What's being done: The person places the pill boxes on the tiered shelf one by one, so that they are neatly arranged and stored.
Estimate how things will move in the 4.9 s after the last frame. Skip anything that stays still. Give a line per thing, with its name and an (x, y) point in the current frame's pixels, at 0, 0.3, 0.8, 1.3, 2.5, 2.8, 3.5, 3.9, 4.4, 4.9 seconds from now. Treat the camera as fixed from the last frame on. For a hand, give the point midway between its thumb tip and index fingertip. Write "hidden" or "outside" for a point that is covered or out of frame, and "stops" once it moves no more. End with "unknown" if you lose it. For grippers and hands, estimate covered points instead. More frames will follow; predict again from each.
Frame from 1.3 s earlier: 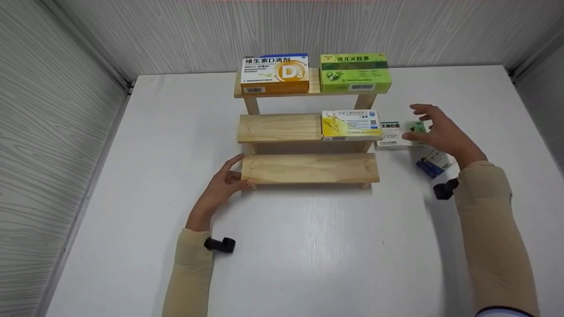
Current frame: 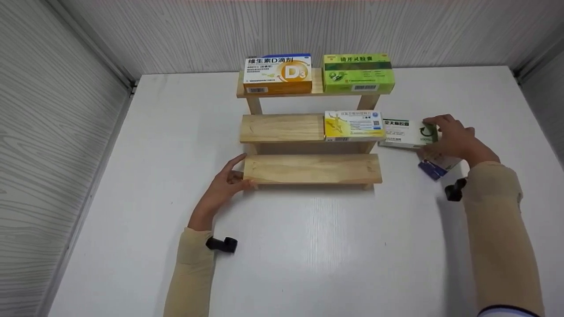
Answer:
white and green pill box: (410, 134) (417, 124) (435, 113) (437, 116) (326, 144) (306, 144) (291, 135) (285, 129) stops
right hand: (416, 131) (424, 123) (444, 117) (447, 120) (342, 148) (320, 145) (300, 135) (296, 130) (297, 128) (350, 123)

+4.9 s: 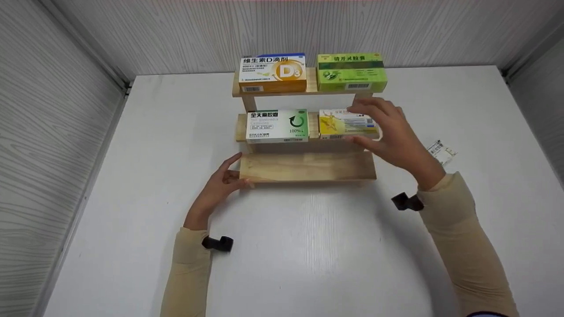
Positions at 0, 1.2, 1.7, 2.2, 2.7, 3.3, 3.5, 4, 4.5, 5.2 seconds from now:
small blue and white pill box: (439, 155) (439, 155) (439, 155) (430, 158) (426, 159) (419, 156) (410, 159) (377, 163) (344, 163) (332, 166)
right hand: (344, 120) (432, 143) (433, 147) (429, 152) (425, 155) (418, 153) (409, 156) (377, 159) (346, 159) (333, 164)

